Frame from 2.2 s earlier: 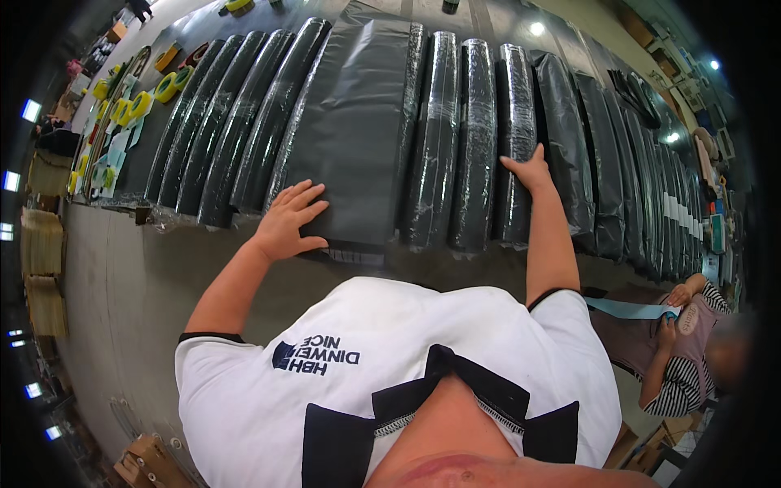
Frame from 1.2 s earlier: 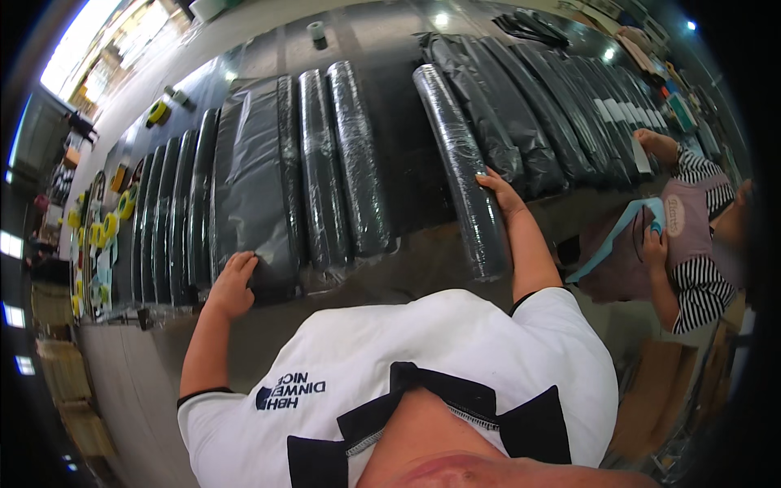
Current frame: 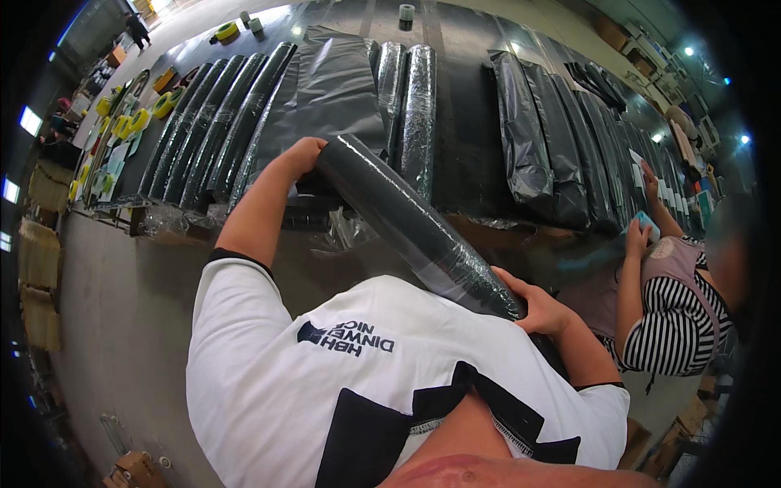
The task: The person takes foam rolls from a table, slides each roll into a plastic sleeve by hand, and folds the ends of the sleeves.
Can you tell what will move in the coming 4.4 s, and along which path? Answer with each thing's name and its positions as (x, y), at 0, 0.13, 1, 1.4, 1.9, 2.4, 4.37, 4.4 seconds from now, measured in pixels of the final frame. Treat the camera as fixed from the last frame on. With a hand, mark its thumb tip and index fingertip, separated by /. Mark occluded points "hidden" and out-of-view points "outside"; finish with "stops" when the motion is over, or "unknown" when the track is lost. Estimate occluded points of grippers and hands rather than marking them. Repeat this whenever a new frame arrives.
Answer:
black film-wrapped foam roll: (419, 229) (422, 238) (482, 253) (498, 247) (508, 265) (478, 218) (465, 207) (463, 210)
dark gray plastic sleeve: (332, 98) (335, 100) (392, 99) (425, 107) (450, 142) (451, 88) (467, 144) (464, 146)
left hand: (335, 158)/(339, 158) (342, 153)/(345, 153) (458, 166)/(457, 161) (473, 182)/(454, 174) (490, 232)/(507, 251) (473, 141)/(477, 159) (449, 189)/(463, 211) (445, 188)/(463, 210)
right hand: (503, 333)/(493, 268) (505, 340)/(498, 276) (518, 352)/(521, 299) (522, 366)/(529, 321) (521, 352)/(535, 308) (474, 240)/(502, 214) (489, 209)/(474, 209) (488, 211)/(472, 211)

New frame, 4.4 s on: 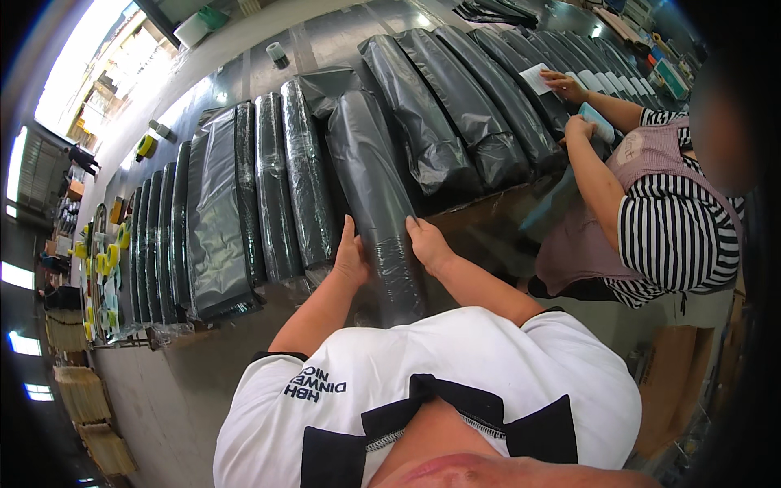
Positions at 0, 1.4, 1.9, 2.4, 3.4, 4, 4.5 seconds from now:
dark gray plastic sleeve: (364, 159) (370, 170) (372, 162) (364, 150) (379, 195) (382, 200) (381, 179)
left hand: (351, 216)/(384, 225) (381, 285)/(377, 284) (376, 287)/(376, 280) (378, 209)/(378, 216) (390, 304)/(390, 304) (361, 267)/(370, 246) (379, 262)/(400, 245)
right hand: (406, 215)/(396, 220) (399, 241)/(399, 253) (408, 231)/(411, 230) (396, 205)/(395, 210) (392, 295)/(383, 284) (429, 328)/(432, 322) (459, 239)/(439, 225)

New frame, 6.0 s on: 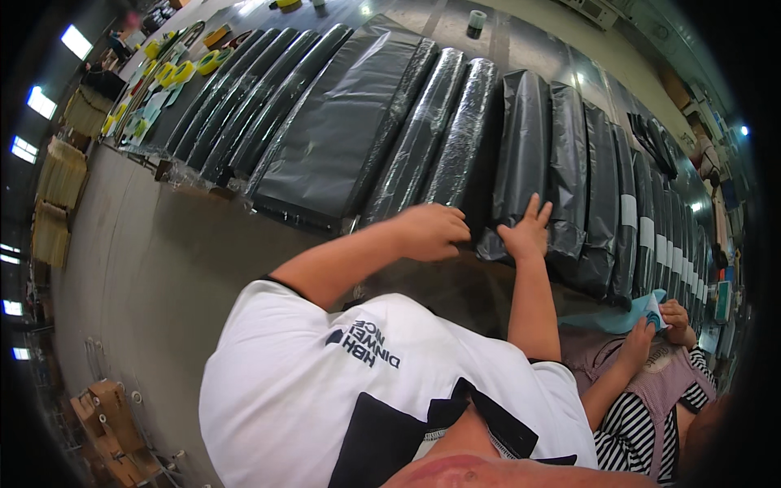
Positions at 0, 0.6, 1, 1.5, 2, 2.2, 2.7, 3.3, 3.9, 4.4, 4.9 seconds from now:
black film-wrapped foam roll: (464, 137) (464, 137) (464, 137) (464, 137) (455, 179) (462, 236) (434, 239) (369, 147) (371, 198) (324, 259) (318, 301)
dark gray plastic sleeve: (522, 159) (531, 159) (525, 159) (533, 181) stops
dark gray plastic sleeve: (342, 122) (342, 122) (342, 122) (342, 122) (342, 122) (342, 122) (346, 125) (340, 125) (332, 133) (361, 94) (339, 111)
left hand: (454, 252)/(464, 241) (294, 205)/(310, 190) (283, 205)/(304, 189) (287, 210)/(307, 194) (277, 213)/(293, 197) (279, 208)/(297, 194) (295, 197)/(312, 188) (312, 190)/(313, 183) (310, 195)/(314, 190) (337, 171)/(342, 170) (304, 180)/(317, 173)
right hand: (503, 228)/(539, 194) (506, 197)/(534, 179) (514, 203)/(553, 188) (451, 184)/(499, 169) (462, 192)/(459, 187) (503, 263)/(447, 242) (435, 253)/(435, 251) (378, 260)/(419, 214) (371, 240)/(395, 226) (341, 387)/(370, 353) (331, 412)/(361, 389)

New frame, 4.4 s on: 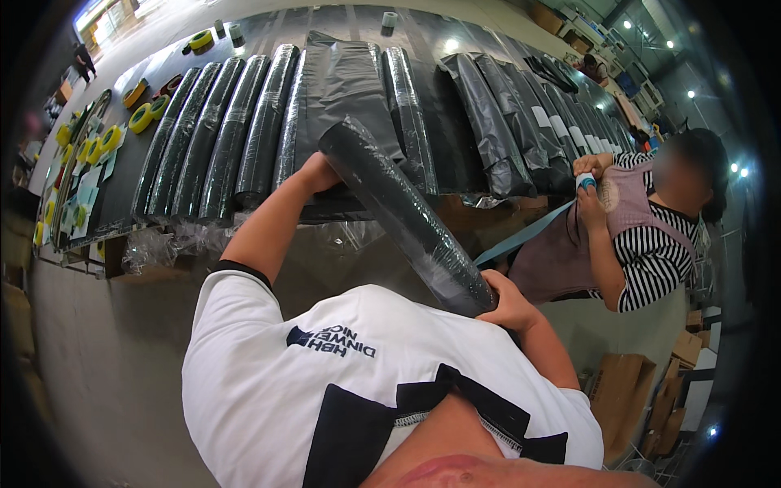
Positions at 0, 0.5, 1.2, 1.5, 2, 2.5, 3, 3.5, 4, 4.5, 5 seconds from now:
black film-wrapped foam roll: (409, 217) (424, 253) (436, 239) (409, 231) (408, 215) (406, 204) (352, 210) (354, 217) (385, 238) (397, 265) (407, 242)
dark gray plastic sleeve: (342, 98) (353, 104) (357, 93) (347, 97) (354, 90) (343, 71) (344, 71) (342, 79) (353, 132) (359, 156) (365, 133)
left hand: (349, 166)/(349, 166) (355, 162)/(367, 152) (379, 160)/(348, 123) (383, 152)/(373, 151) (348, 111)/(356, 125) (339, 91)/(354, 104) (317, 107)/(337, 117) (322, 117)/(338, 129) (348, 212)/(358, 222) (352, 279)/(362, 287) (383, 264)/(364, 260)
right hand: (475, 321)/(472, 283) (482, 348)/(485, 316) (447, 291)/(461, 261) (436, 304)/(446, 270) (442, 307)/(459, 267) (389, 200)/(414, 192) (373, 94)/(391, 109) (367, 133)/(365, 152) (411, 223)/(407, 220) (431, 250)/(410, 250) (435, 230)/(422, 219)

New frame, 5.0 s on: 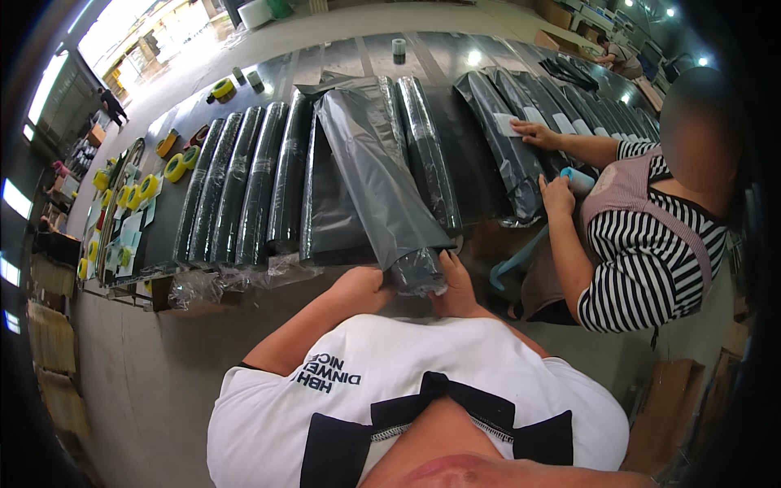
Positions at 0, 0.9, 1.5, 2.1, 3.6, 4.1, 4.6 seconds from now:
dark gray plastic sleeve: (375, 173) (355, 173) (359, 180) (370, 186) (367, 166) (366, 163) (354, 141)
left hand: (395, 290)/(381, 288) (369, 293)/(370, 298) (353, 291)/(356, 291) (367, 284)/(368, 280) (352, 243)/(364, 221) (352, 248)/(364, 228) (326, 202)/(329, 217)
right hand: (440, 256)/(429, 246) (392, 221)/(384, 184) (413, 248)/(395, 221) (409, 238)/(386, 229) (423, 220)/(398, 204) (421, 217)/(421, 212) (396, 169)/(406, 183)

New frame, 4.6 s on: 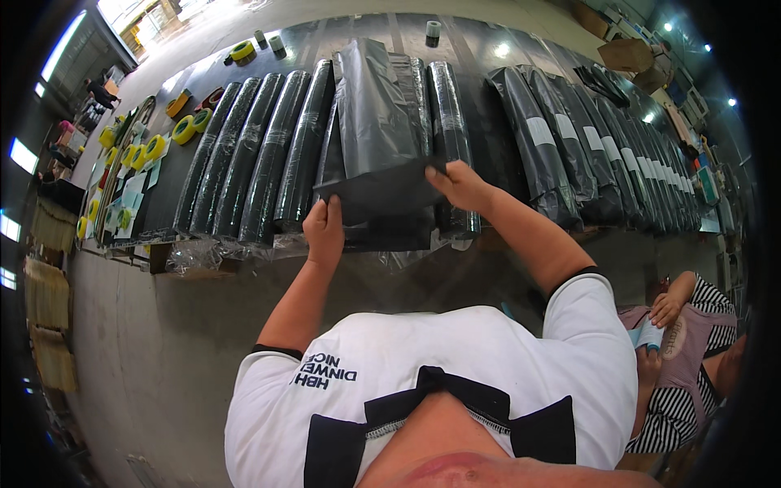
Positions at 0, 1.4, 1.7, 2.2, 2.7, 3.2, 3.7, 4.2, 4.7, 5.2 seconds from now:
black film-wrapped foam roll: (450, 132) (450, 132) (450, 132) (450, 132) (450, 132) (450, 132) (473, 188) (433, 207) (421, 271) (404, 287)
dark gray plastic sleeve: (376, 128) (369, 118) (364, 102) (399, 97) (508, 137) (511, 157) stops
dark gray plastic sleeve: (332, 165) (332, 165) (332, 165) (332, 165) (332, 165) (332, 165) (370, 158) (357, 148) (382, 118) (390, 123)
left hand: (333, 197)/(335, 215) (353, 146)/(356, 156) (379, 156)/(358, 144) (408, 150)/(388, 136) (513, 187)/(498, 174) (351, 240)/(363, 211) (348, 244)/(353, 231) (353, 212)/(357, 204) (372, 220)/(375, 209) (370, 186)/(372, 191)
right hand: (424, 170)/(434, 188) (357, 153)/(396, 152) (380, 132)/(396, 140) (395, 128)/(397, 142) (499, 170)/(519, 168) (445, 180)/(478, 153) (488, 214)/(483, 197) (512, 333)/(478, 325) (500, 379)/(467, 356) (462, 409)/(491, 348)

